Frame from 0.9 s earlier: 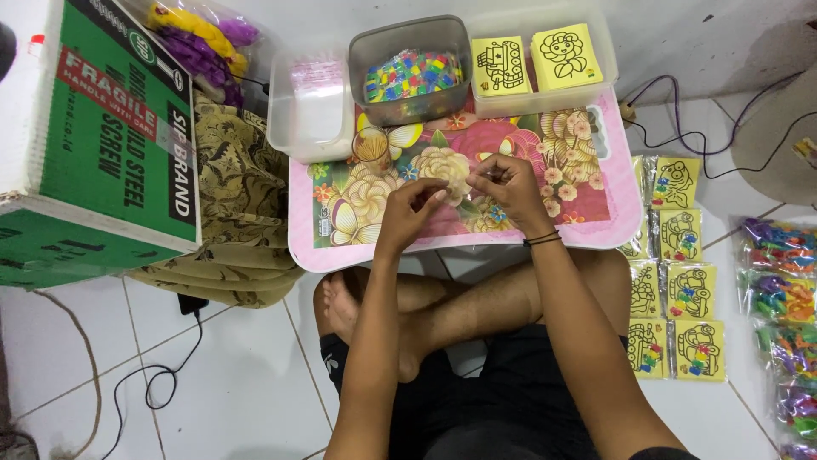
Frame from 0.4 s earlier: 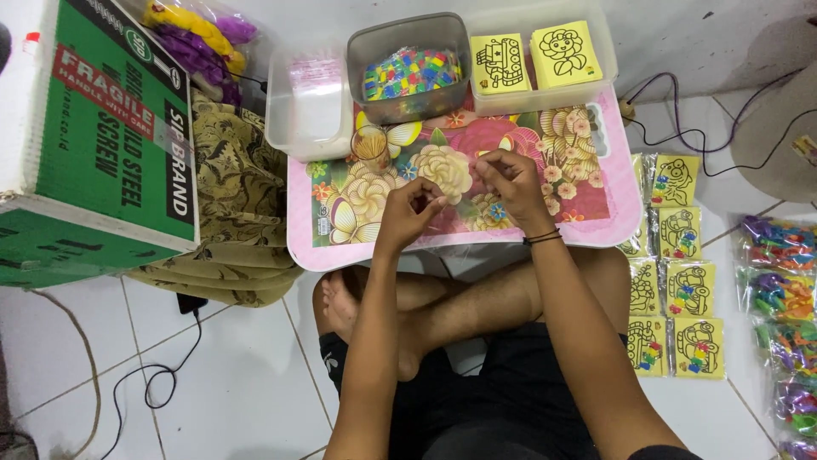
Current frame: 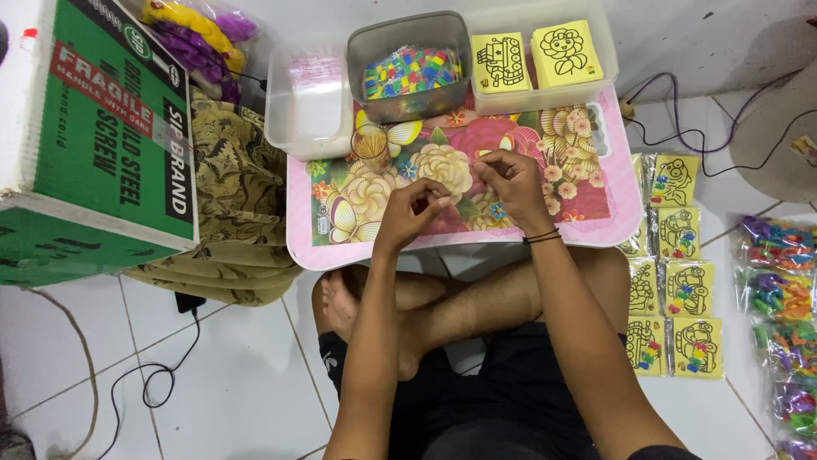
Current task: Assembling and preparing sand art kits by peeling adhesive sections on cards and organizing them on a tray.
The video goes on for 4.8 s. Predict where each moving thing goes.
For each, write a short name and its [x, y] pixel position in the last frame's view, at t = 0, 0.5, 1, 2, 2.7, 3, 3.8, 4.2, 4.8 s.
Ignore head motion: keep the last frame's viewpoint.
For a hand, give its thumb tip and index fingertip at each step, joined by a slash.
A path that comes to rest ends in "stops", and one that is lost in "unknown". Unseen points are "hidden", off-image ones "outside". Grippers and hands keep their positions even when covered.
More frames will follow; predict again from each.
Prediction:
clear plastic sleeve: [460, 210] [457, 215] [458, 209] [441, 216] [446, 215] [443, 215] [446, 212] stops
yellow flower sand art card: [566, 55] [566, 55] [566, 55] [560, 58] [562, 46] [523, 101] [497, 142] [489, 151] [481, 172]
right hand: [472, 164]/[472, 164] [484, 157]/[478, 166] [485, 163]/[484, 147] [580, 88]/[558, 53] [595, 34]/[580, 28] [562, 91]/[560, 81] [533, 127]/[521, 115] [524, 142]/[520, 131] [507, 150]/[499, 141]

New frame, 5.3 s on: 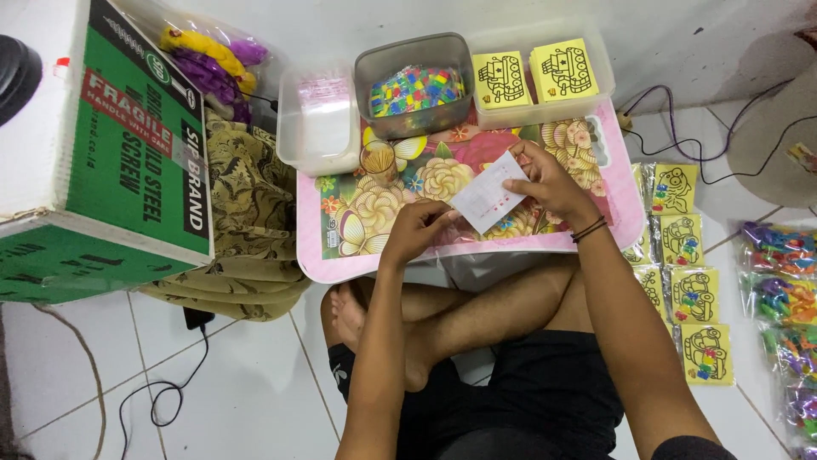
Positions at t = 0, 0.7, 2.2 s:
clear plastic sleeve: [457, 226] [449, 216] [459, 203]
yellow flower sand art card: [490, 193] [537, 171] [471, 189]
left hand: [455, 215]/[454, 224] [442, 201]/[446, 197] [442, 200]/[435, 186]
right hand: [506, 185]/[505, 161] [563, 167]/[558, 162] [518, 169]/[519, 164]

